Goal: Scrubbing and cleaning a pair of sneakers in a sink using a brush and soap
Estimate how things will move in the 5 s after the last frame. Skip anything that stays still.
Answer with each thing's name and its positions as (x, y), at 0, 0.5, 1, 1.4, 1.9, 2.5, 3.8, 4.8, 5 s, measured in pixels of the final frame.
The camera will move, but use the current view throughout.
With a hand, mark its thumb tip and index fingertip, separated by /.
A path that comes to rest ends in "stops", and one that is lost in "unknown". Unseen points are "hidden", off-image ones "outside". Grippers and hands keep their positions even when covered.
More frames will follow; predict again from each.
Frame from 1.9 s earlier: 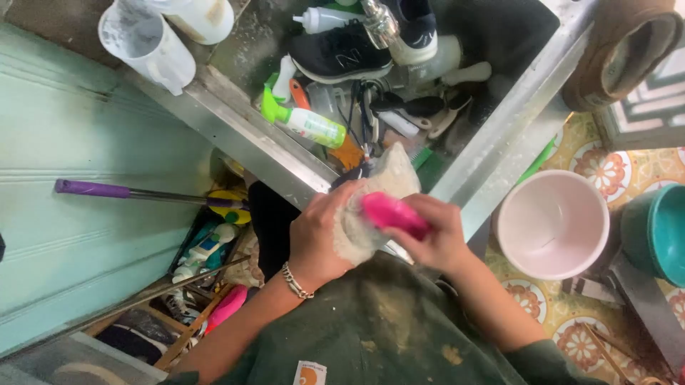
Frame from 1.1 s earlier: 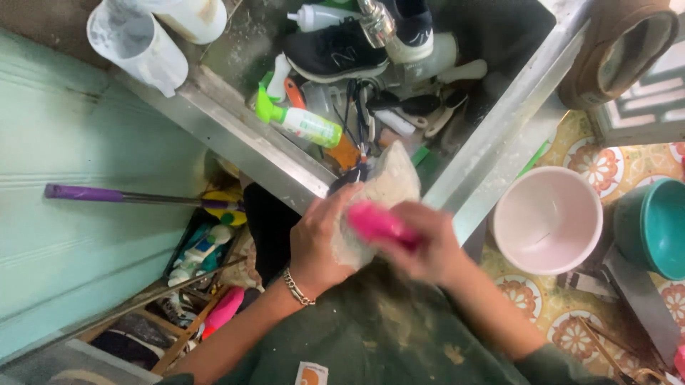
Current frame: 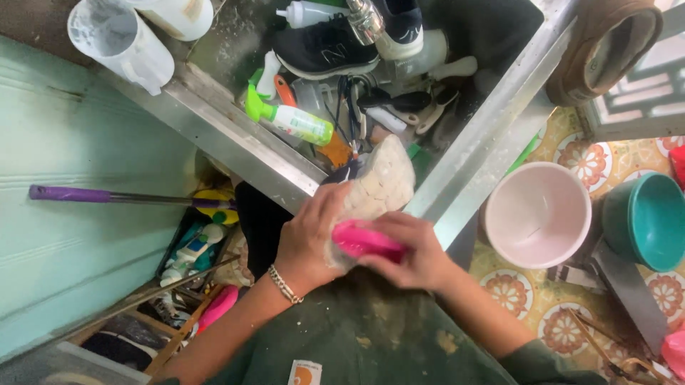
navy Hoka sneaker with white sole: (367, 199) (360, 207) (385, 218) (389, 211) (386, 209) (391, 210) (390, 204) stops
pink scrub brush: (367, 241) (434, 187) (431, 222) (454, 182) (440, 176) (483, 185) (448, 227) (436, 240) (473, 216)
left hand: (356, 251)/(353, 186) (355, 247)/(346, 186) (358, 267)/(361, 199) (359, 266)/(361, 198) (361, 266)/(361, 200) (358, 262)/(359, 197) (355, 259)/(359, 191) stops
right hand: (354, 263)/(360, 235) (419, 199)/(435, 190) (417, 239)/(423, 221) (442, 192)/(444, 192) (426, 189)/(436, 184) (469, 190)/(477, 207) (436, 237)/(448, 224) (424, 256)/(437, 227) (463, 223)/(466, 217)

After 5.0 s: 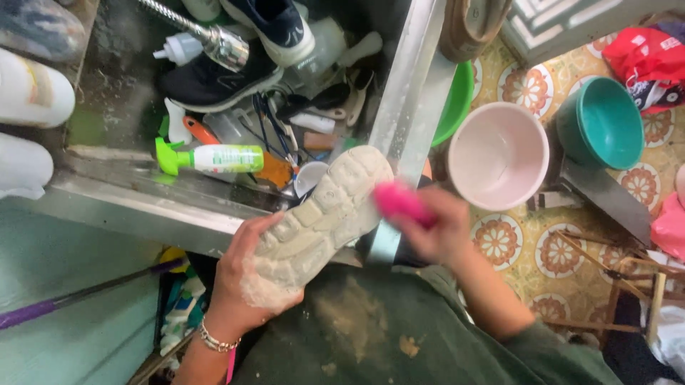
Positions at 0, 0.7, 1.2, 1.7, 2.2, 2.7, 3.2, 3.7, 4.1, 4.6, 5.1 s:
navy Hoka sneaker with white sole: (321, 219) (318, 220) (322, 219) (319, 223) (326, 221) (323, 222) (323, 222) (331, 211) (332, 216) (335, 204) (206, 208)
pink scrub brush: (402, 204) (375, 225) (409, 161) (355, 182) (386, 142) (368, 197) (387, 191) (363, 213) (378, 179) (314, 251) (316, 184)
left hand: (302, 286)/(280, 216) (300, 286)/(282, 219) (306, 286)/(283, 220) (306, 286)/(288, 229) (311, 284)/(288, 228) (309, 285)/(285, 226) (307, 285)/(284, 226) (324, 269)/(289, 218) (330, 266)/(294, 219) (331, 270)/(287, 218) (263, 253)/(206, 221)
right hand: (394, 215)/(397, 207) (367, 244)/(373, 234) (397, 171)/(404, 171) (347, 200)/(354, 195) (371, 151)/(383, 161) (361, 214)/(374, 215) (376, 202)/(389, 210) (341, 224)/(358, 226) (364, 194)/(383, 188) (311, 271)/(312, 244) (320, 209)/(329, 185)

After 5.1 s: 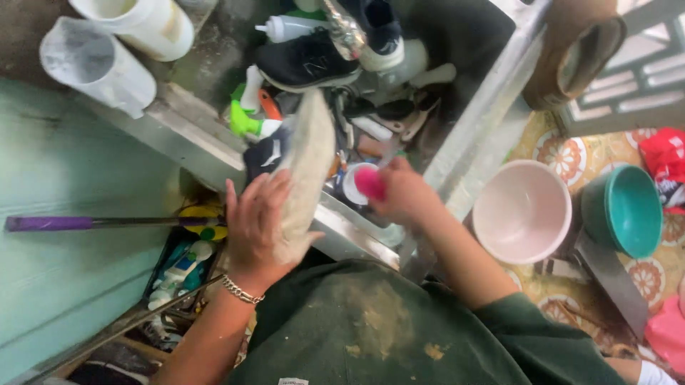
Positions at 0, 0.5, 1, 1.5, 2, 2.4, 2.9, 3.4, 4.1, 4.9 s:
navy Hoka sneaker with white sole: (291, 171) (292, 160) (325, 166) (317, 159) (325, 163) (327, 161) (343, 178) (358, 173) (375, 186) (356, 209)
pink scrub brush: (370, 183) (356, 182) (393, 208) (392, 204) (411, 183) (412, 182) (420, 182) (377, 248) (394, 228) (394, 225)
left hand: (325, 228)/(290, 182) (317, 247)/(287, 192) (378, 224)/(345, 182) (374, 220)/(358, 183) (379, 215)/(360, 181) (384, 196)/(353, 176) (361, 250)/(352, 192) (360, 242)/(350, 183) (352, 250)/(369, 185) (344, 296)/(360, 238)
right hand: (368, 207)/(381, 188) (350, 200)/(366, 184) (377, 229)/(391, 194) (383, 216)/(400, 216) (393, 198)/(410, 192) (393, 195)/(408, 192) (405, 197)/(420, 194) (363, 272)/(365, 239) (380, 242)/(387, 230) (386, 238)/(382, 232)

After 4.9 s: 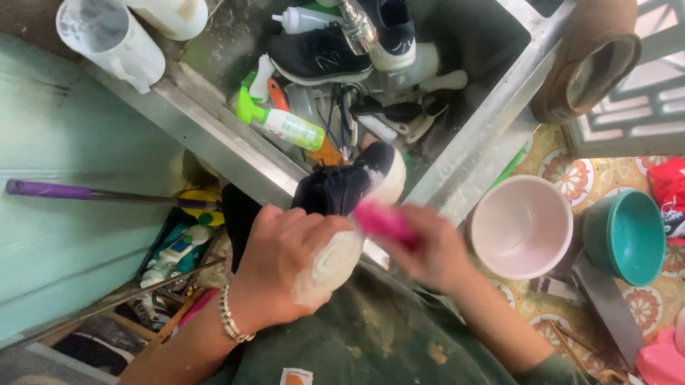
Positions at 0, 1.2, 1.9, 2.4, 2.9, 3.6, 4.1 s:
navy Hoka sneaker with white sole: (348, 203) (325, 212) (325, 209) (328, 200) (339, 196) (350, 165) (349, 164)
pink scrub brush: (384, 224) (412, 170) (411, 160) (385, 200) (407, 182) (369, 227) (380, 214)
left hand: (326, 289)/(348, 232) (281, 274)/(293, 257) (280, 273)/(286, 255) (296, 274)/(300, 248) (316, 253)/(332, 252) (340, 235)/(336, 210) (345, 233)/(343, 209)
right hand: (374, 235)/(371, 229) (403, 186)/(401, 166) (400, 170)/(398, 161) (377, 216)/(378, 203) (395, 195)/(397, 177) (355, 245)/(362, 227) (361, 233)/(371, 211)

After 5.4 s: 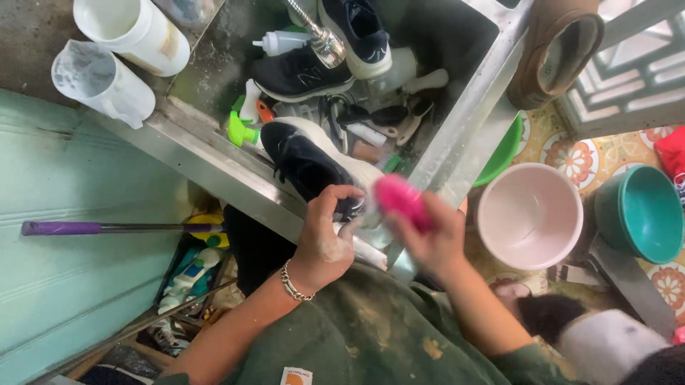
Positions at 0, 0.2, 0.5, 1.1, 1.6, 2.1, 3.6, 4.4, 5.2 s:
navy Hoka sneaker with white sole: (319, 171) (323, 168) (327, 168) (350, 157) (295, 173) (280, 163) (366, 203) (369, 202) (368, 197)
pink scrub brush: (402, 202) (382, 227) (396, 218) (426, 200) (369, 176) (352, 182) (404, 209) (448, 175) (391, 222)
left hand: (360, 216)/(365, 192) (366, 213)/(367, 186) (375, 201)/(369, 175) (355, 163)/(327, 154) (322, 217)/(236, 157) (299, 196)/(283, 174) (420, 149)/(429, 132) (417, 147)/(431, 136) (411, 143)/(422, 134)
right hand: (388, 213)/(401, 211) (363, 240)/(380, 234) (376, 227)/(392, 222) (389, 207)/(408, 187) (367, 200)/(359, 160) (344, 199)/(342, 173) (392, 217)/(403, 213) (430, 185)/(450, 185) (374, 231)/(390, 227)

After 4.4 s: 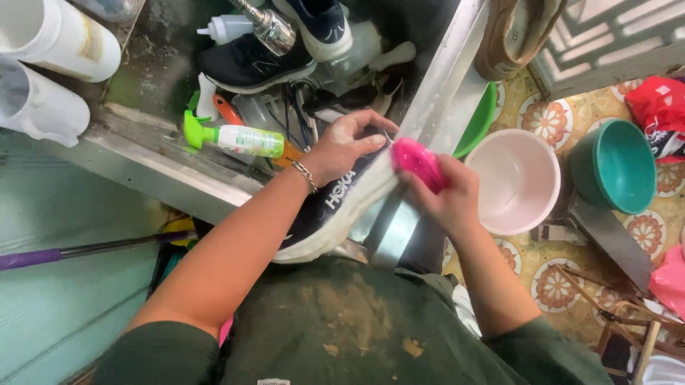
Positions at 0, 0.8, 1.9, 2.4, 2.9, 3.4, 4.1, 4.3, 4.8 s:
navy Hoka sneaker with white sole: (339, 201) (339, 194) (337, 192) (343, 188) (340, 195) (341, 203) (346, 196) (340, 196) (328, 175)
pink scrub brush: (417, 164) (363, 221) (394, 186) (349, 232) (420, 145) (398, 166) (364, 211) (399, 167) (334, 241)
left hand: (383, 138)/(396, 124) (377, 133)/(388, 122) (376, 131)/(388, 119) (378, 131)/(390, 120) (380, 138)/(394, 125) (381, 133)/(401, 114) (380, 134)/(399, 122) (371, 131)/(382, 129) (349, 127)/(338, 112)
right hand: (400, 176)/(421, 174) (346, 233)/(362, 227) (375, 200)/(394, 192) (334, 253)/(343, 231) (402, 159)/(422, 161) (378, 182)/(394, 178) (349, 227)/(368, 220) (385, 183)/(406, 177) (326, 261)/(334, 245)

